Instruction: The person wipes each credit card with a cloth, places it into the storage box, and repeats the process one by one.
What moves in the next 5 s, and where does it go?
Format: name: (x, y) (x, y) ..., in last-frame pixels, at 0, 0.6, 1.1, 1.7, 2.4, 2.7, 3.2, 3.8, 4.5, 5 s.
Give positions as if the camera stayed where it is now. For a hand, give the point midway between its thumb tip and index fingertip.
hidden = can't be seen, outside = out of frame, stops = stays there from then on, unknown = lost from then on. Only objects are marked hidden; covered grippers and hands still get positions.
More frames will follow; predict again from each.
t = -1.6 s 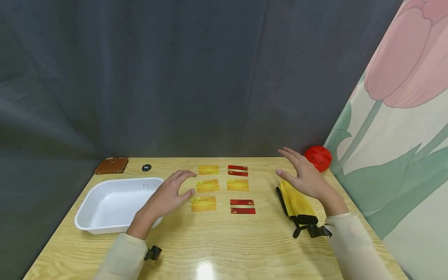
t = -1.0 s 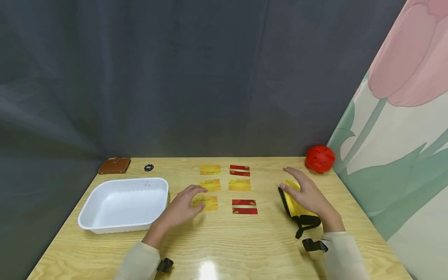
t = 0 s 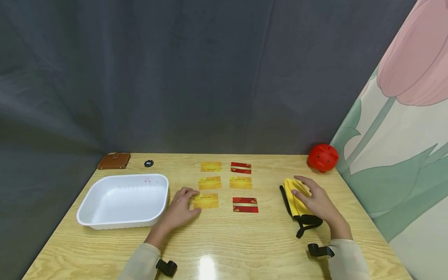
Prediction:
yellow cloth with black trim: (299, 202) (299, 202) (299, 202) (297, 202) (296, 203) (296, 200) (282, 187) (242, 194) (245, 191) (265, 182)
gold credit card: (206, 201) (206, 201) (206, 200) (211, 197) (215, 193) (219, 190) (225, 185) (222, 187) (226, 186) (220, 177)
left hand: (205, 200) (206, 202) (206, 201) (212, 198) (214, 195) (217, 191) (222, 187) (223, 187) (224, 187) (217, 180)
right hand: (299, 184) (300, 185) (299, 187) (294, 195) (294, 195) (295, 189) (282, 176) (240, 187) (243, 185) (265, 173)

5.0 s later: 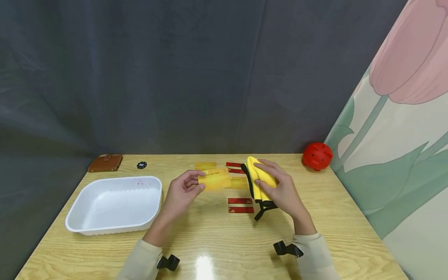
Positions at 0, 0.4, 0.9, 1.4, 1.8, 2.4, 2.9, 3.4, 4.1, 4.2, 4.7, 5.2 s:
yellow cloth with black trim: (260, 183) (259, 179) (255, 174) (258, 173) (257, 174) (245, 179) (228, 184) (229, 183) (252, 174) (257, 172) (275, 171) (279, 170)
gold credit card: (214, 179) (213, 175) (208, 170) (204, 166) (205, 167) (212, 171) (210, 177) (211, 177) (211, 173) (207, 171) (167, 174) (134, 187)
left hand: (211, 181) (209, 178) (204, 172) (198, 169) (198, 168) (207, 172) (212, 175) (213, 175) (205, 172) (201, 171) (161, 174) (130, 186)
right hand: (260, 174) (260, 169) (256, 165) (258, 165) (256, 166) (245, 172) (227, 178) (228, 176) (253, 165) (258, 164) (276, 161) (280, 160)

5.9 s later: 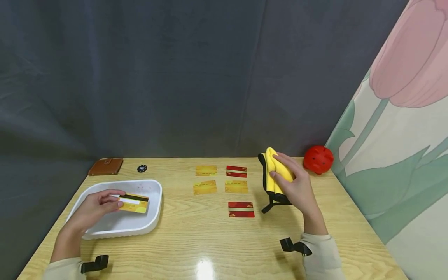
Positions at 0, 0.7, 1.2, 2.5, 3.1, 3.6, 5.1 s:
left hand: (129, 199) (127, 200) (121, 198) (232, 198) (240, 204) (241, 209) (236, 205)

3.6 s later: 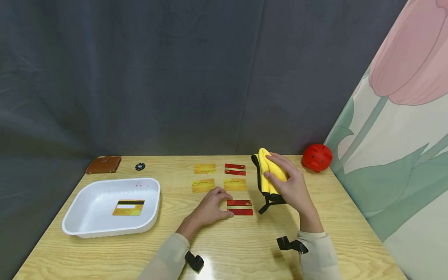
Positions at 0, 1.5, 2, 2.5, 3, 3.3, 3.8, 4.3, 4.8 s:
yellow cloth with black trim: (270, 175) (271, 175) (260, 178) (232, 190) (231, 190) (237, 186) (260, 178) stops
red credit card: (239, 208) (236, 205) (224, 182) (215, 182) (214, 180) (220, 180) (221, 177) (224, 179) (221, 183)
left hand: (239, 207) (234, 204) (222, 183) (218, 180) (218, 178) (220, 179) (216, 178) (219, 183) (213, 181)
right hand: (271, 166) (271, 166) (260, 170) (230, 184) (229, 184) (235, 179) (260, 168) stops

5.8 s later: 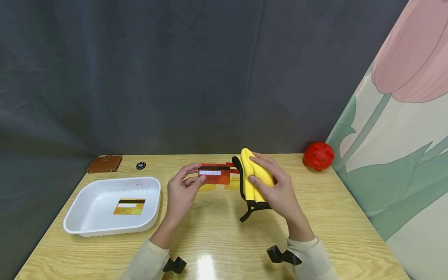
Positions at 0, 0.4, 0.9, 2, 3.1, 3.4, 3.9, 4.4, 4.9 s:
yellow cloth with black trim: (254, 178) (233, 188) (232, 186) (264, 173) stops
red credit card: (214, 174) (213, 178) (214, 179) (188, 162) (134, 193) (130, 200) (128, 204) (126, 205) (136, 201)
left hand: (209, 172) (215, 175) (216, 176) (182, 162) (130, 188) (128, 194) (126, 196) (121, 198) (120, 194)
right hand: (254, 170) (231, 181) (230, 179) (267, 161) (270, 161) (268, 162) stops

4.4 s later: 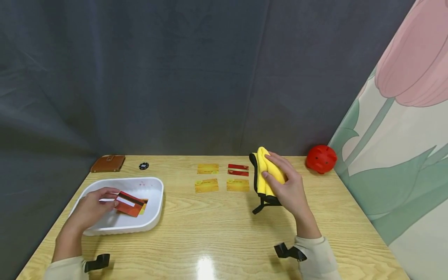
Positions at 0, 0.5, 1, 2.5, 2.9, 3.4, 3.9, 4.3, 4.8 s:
red credit card: (130, 205) (140, 200) stops
left hand: (124, 198) (124, 194) (167, 181) (206, 184) (207, 185) (205, 185) (205, 187) (207, 184) (209, 180)

